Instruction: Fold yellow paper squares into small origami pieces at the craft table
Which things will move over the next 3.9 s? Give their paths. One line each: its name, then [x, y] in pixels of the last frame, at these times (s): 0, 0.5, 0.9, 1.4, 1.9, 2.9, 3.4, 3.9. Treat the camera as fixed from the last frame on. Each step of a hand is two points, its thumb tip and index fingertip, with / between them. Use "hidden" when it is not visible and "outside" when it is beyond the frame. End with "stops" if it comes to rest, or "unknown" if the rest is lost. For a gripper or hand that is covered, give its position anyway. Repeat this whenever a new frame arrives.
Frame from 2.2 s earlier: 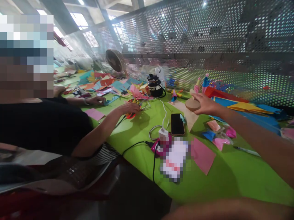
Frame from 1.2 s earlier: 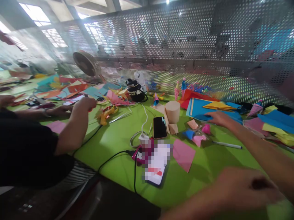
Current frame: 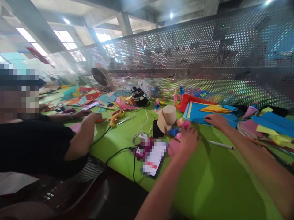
yellow paper sheet: hidden hidden [198, 117] [197, 117] [197, 118] [223, 109] outside [239, 218]
large blue paper sheets: [209, 115] [209, 114] [212, 110] [211, 109] [211, 112] [211, 114] stops
left hand: [201, 137]/[198, 134] [201, 138]/[199, 136] [202, 140]/[200, 138] [202, 140]/[200, 139] [201, 141]/[199, 139] [195, 132]/[186, 119] [192, 188]/[196, 165] [189, 172]/[190, 157]
right hand: [204, 122]/[205, 119] [203, 121]/[204, 118] [205, 114]/[206, 114] [203, 117]/[205, 111] [205, 121]/[202, 113] [232, 124]/[231, 116] outside outside

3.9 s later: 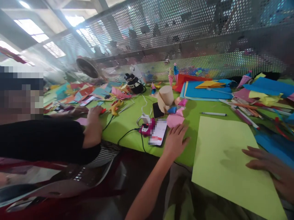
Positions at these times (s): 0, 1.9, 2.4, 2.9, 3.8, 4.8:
yellow paper sheet: [230, 162] [218, 143] stops
left hand: [189, 138]/[189, 127] [194, 145]/[198, 137] [194, 145]/[197, 137] [193, 144]/[197, 136] [193, 144]/[195, 136] [207, 154]/[214, 145]

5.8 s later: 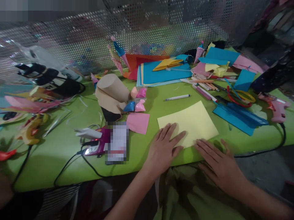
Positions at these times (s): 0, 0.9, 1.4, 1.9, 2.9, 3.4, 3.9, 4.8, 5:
yellow paper sheet: [188, 125] [190, 127] [186, 128] [181, 126] stops
blue utility knife: [248, 114] [248, 114] [248, 114] [248, 114] [249, 130] [250, 138] [248, 142] [244, 144] [245, 145]
left hand: [181, 145]/[185, 132] [166, 148]/[172, 135] [180, 163]/[181, 144] [177, 154]/[181, 136] [200, 137]/[195, 119] [197, 135]/[194, 118] [196, 135]/[192, 118] [197, 136]/[196, 121] [198, 136]/[197, 121]
right hand: [203, 160]/[195, 146] [206, 159]/[199, 143] [210, 155]/[201, 142] [256, 119]/[254, 111] unknown

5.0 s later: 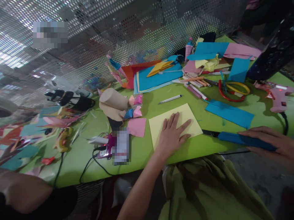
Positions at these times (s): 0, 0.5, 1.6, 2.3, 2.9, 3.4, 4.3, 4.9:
blue utility knife: [243, 140] [237, 141] [223, 146] [209, 151] [202, 152] [193, 155] [210, 135] [241, 101]
left hand: [191, 134]/[190, 120] [191, 135]/[190, 120] [181, 129]/[183, 117] [182, 130]/[184, 117] [177, 130]/[180, 118] unknown
right hand: [249, 148]/[239, 133] [244, 149]/[234, 135] [231, 152]/[221, 139] [216, 158]/[209, 145] [211, 158]/[202, 146] [199, 162]/[192, 149] [218, 142]/[214, 129] [244, 107]/[251, 93]

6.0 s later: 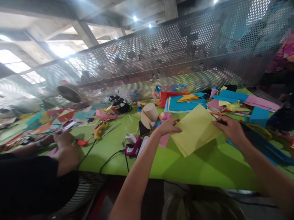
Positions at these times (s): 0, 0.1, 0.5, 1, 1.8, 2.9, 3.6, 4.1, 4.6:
yellow paper sheet: [195, 133] [200, 129] [202, 124] [203, 117] [207, 136] [182, 123] [200, 162] [194, 154] [196, 152]
yellow paper half sheet: [196, 126] [200, 124] [201, 119] [194, 123] [175, 118] stops
left hand: [183, 131]/[182, 124] [178, 130]/[178, 123] [179, 129]/[177, 122] [179, 124]/[177, 123] [205, 157]/[202, 133] [173, 137]/[179, 127] [203, 184]/[207, 166] [191, 163]/[192, 169] [188, 158]/[190, 161]

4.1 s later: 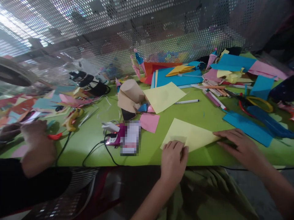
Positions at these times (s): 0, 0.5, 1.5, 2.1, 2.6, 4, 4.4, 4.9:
left hand: [184, 147]/[186, 153] [180, 142]/[183, 145] [179, 140]/[181, 145] [179, 141]/[181, 144] [181, 141]/[195, 132] [196, 152]/[202, 140] stops
right hand: [219, 142]/[214, 136] [222, 141]/[218, 136] [221, 148]/[213, 136] [220, 148]/[213, 135] [220, 147]/[212, 136] [224, 151]/[213, 144] [231, 149]/[222, 144] [223, 153]/[214, 139]

